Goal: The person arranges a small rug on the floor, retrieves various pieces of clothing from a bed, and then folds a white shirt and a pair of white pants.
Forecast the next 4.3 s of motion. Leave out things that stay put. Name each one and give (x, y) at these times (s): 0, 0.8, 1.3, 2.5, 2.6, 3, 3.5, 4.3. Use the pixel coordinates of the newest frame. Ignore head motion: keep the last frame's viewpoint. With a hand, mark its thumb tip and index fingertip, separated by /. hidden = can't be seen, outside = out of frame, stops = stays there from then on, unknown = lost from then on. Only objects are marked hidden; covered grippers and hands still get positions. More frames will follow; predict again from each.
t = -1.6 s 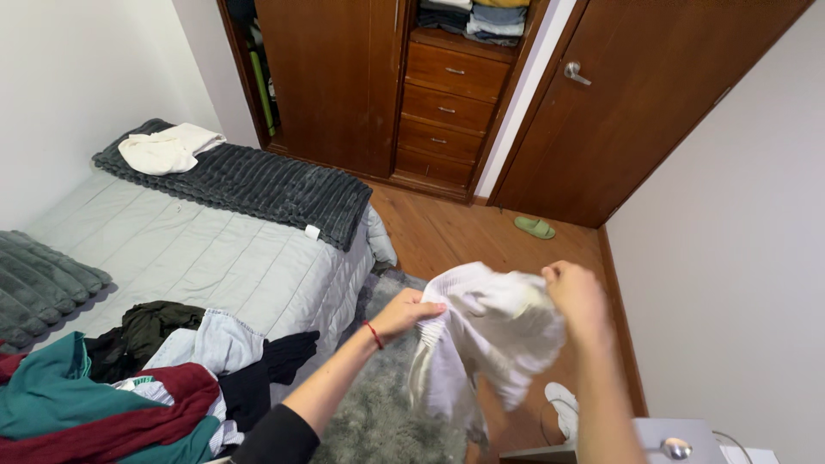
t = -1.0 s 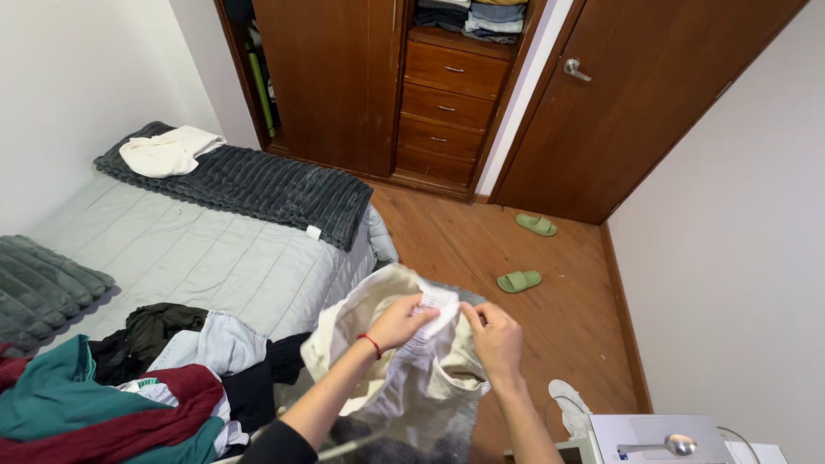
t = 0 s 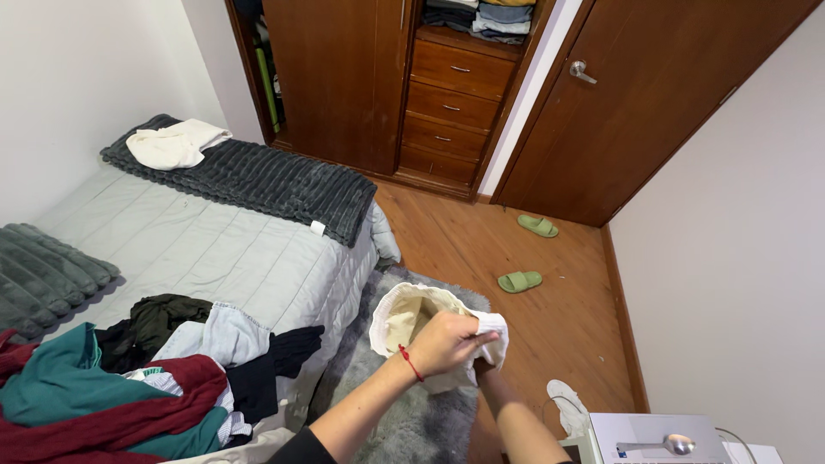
cream white drawstring pants: (432, 345) (426, 348) (381, 349) (373, 343) (374, 347) (381, 338) (366, 342) (386, 347)
left hand: (498, 337)/(486, 337) (397, 354)/(412, 348) (412, 300)/(399, 292) (386, 303)/(377, 299) (384, 304)/(375, 301) (319, 307)/(310, 290) (381, 283)/(361, 283) (312, 326)/(303, 315)
right hand: (486, 326)/(473, 317) (500, 264)/(498, 258) (437, 355)/(430, 334) (445, 336)/(423, 306) (452, 337)/(432, 316) (498, 300)/(497, 294) (433, 370)/(429, 341) (475, 284)/(466, 279)

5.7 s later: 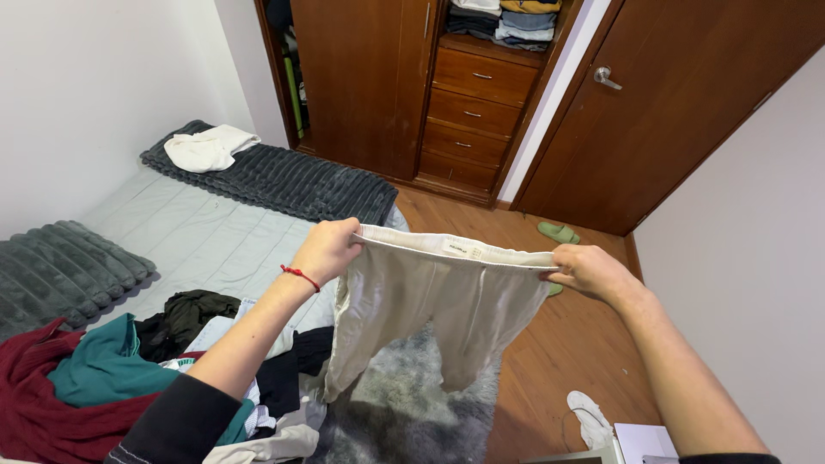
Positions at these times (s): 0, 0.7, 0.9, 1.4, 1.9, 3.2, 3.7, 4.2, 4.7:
cream white drawstring pants: (436, 299) (451, 283) (451, 281) (454, 315) (477, 304) (476, 183) (478, 140) (460, 122) (406, 120)
left hand: (360, 245)/(355, 237) (377, 223)/(368, 216) (412, 217)/(411, 225) (481, 246)/(478, 236) (510, 259)/(486, 228) (504, 113)/(489, 101) (509, 83)/(495, 74) (479, 61)/(465, 54) (396, 36)/(383, 30)
right hand: (546, 279)/(546, 267) (558, 244)/(570, 229) (529, 244)/(539, 241) (494, 241)/(498, 237) (517, 260)/(505, 240) (473, 238)/(471, 241) (496, 195)/(483, 195) (458, 172)/(444, 173) (441, 163)/(435, 159)

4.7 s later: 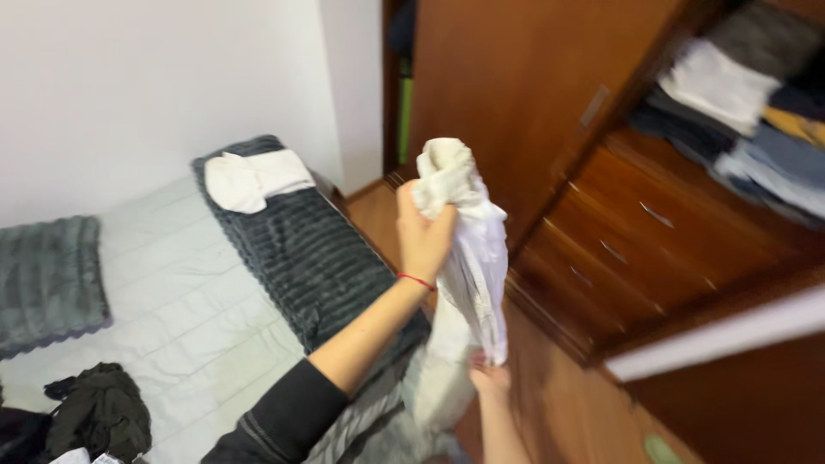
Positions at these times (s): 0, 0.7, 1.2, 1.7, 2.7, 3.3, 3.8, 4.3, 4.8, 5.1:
cream white drawstring pants: (464, 277) (283, 251) (266, 306) (266, 306) (270, 318) (306, 301) (302, 303) (317, 303) (318, 306) (311, 312)
left hand: (445, 206)/(428, 184) (135, 261)/(109, 262) (256, 348)/(254, 348) (336, 290)/(338, 287) (388, 308)/(389, 308) (382, 271)/(381, 274) (393, 265)/(387, 266) (400, 300)/(397, 289) (397, 324)/(390, 299) (401, 318)/(401, 301)
right hand: (500, 348)/(493, 339) (413, 257)/(410, 254) (363, 309)/(360, 308) (391, 279)/(391, 277) (392, 258)/(388, 254) (416, 251)/(413, 249) (392, 264)/(390, 269) (385, 265)/(375, 258) (414, 272)/(406, 272) (388, 266)/(385, 267)

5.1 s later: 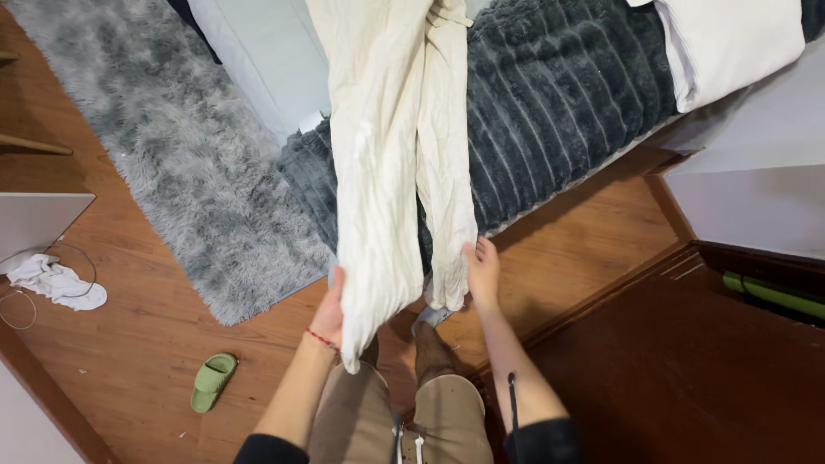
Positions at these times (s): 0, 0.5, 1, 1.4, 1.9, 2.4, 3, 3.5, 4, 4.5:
cream white drawstring pants: (393, 116) (416, 115) (435, 117) (432, 115) (446, 156) (421, 94) (398, 53) (399, 55) (401, 43) (403, 46)
left hand: (337, 266)/(381, 265) (391, 265)/(435, 265) (483, 264)/(483, 261) (463, 255)/(464, 247) (500, 330)/(495, 307) (434, 247)/(436, 249) (339, 49)/(324, 43) outside outside outside
right hand: (464, 245)/(468, 239) (526, 243)/(527, 238) (552, 228)/(511, 234) (524, 244)/(505, 248) (525, 323)/(517, 317) (525, 274)/(538, 258) (474, 116)/(478, 116) (455, 71)/(461, 63) (468, 39)/(466, 55) (484, 33)/(485, 45)

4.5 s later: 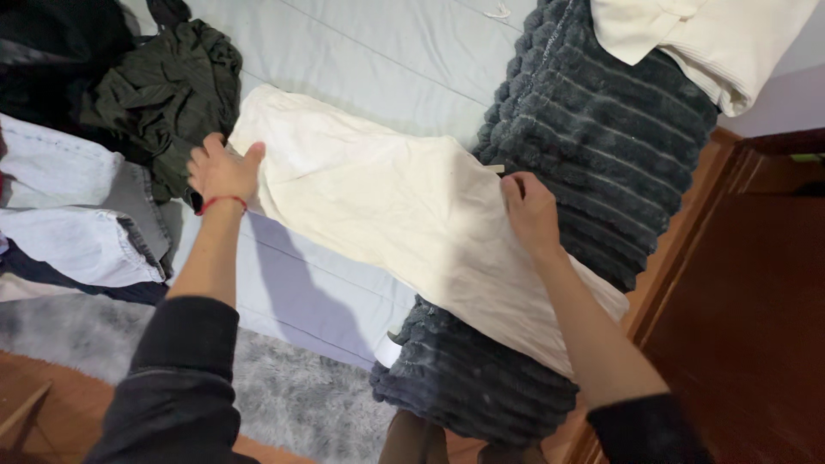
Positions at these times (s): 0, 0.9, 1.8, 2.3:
cream white drawstring pants: (419, 219) (412, 216) (443, 247) (462, 259)
left hand: (252, 145)/(215, 133) (474, 333)/(461, 322) (581, 389)/(563, 367) (603, 400)/(589, 382)
right hand: (506, 181)/(509, 184) (576, 362)/(585, 350) (572, 375)/(562, 374) (621, 396)/(595, 380)

